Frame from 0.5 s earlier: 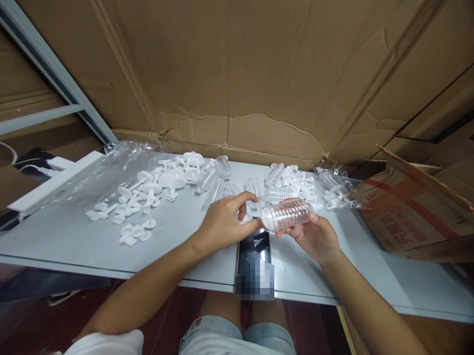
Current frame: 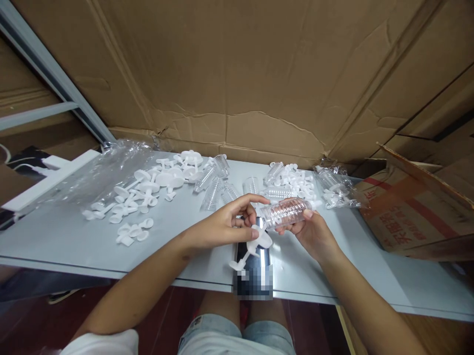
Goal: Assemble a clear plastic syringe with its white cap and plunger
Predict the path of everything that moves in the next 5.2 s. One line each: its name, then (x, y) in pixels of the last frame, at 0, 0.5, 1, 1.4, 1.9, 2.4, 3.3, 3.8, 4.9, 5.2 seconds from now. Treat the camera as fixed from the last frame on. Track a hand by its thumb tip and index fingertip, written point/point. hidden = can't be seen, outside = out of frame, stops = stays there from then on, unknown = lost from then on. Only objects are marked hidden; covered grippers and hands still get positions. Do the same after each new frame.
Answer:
clear plastic syringe barrel with white nozzle: (285, 212) (295, 207) (303, 211) (299, 211) (300, 217) (300, 223) (293, 211) (310, 199) (302, 201) (299, 195)
white plunger with cap: (253, 246) (260, 209) (262, 212) (262, 215) (261, 213) (263, 218) (254, 210) (271, 196) (266, 204) (272, 209)
left hand: (260, 234)/(268, 205) (264, 217)/(266, 200) (267, 223)/(268, 202) (265, 221)/(269, 203) (268, 232)/(268, 204) (269, 238)/(272, 210) (258, 225)/(252, 191) (231, 181)/(239, 175) (257, 207)/(258, 202) (268, 223)/(259, 212)
right hand: (301, 208)/(284, 206) (316, 208)/(296, 200) (315, 213)/(303, 202) (318, 206)/(299, 205) (315, 227)/(304, 205) (308, 237)/(301, 210) (303, 208)/(291, 202) (326, 192)/(309, 196) (314, 210)/(307, 186) (302, 208)/(294, 190)

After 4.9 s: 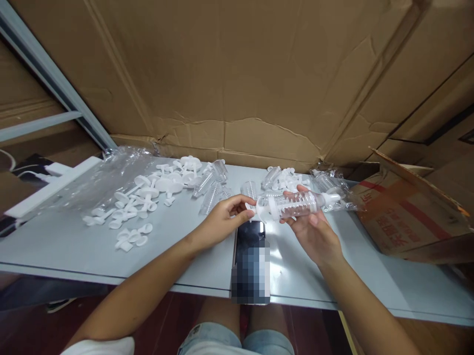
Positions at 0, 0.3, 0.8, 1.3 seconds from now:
clear plastic syringe barrel with white nozzle: (298, 205) (294, 199) (297, 209) (279, 195)
white plunger with cap: (263, 208) (268, 213) (274, 227) (272, 224)
left hand: (255, 211)/(256, 206) (265, 226)/(256, 216) (272, 241)/(271, 230) (279, 249)/(267, 231)
right hand: (308, 213)/(302, 190) (297, 212)/(290, 194) (275, 230)/(278, 203) (275, 223)/(267, 220)

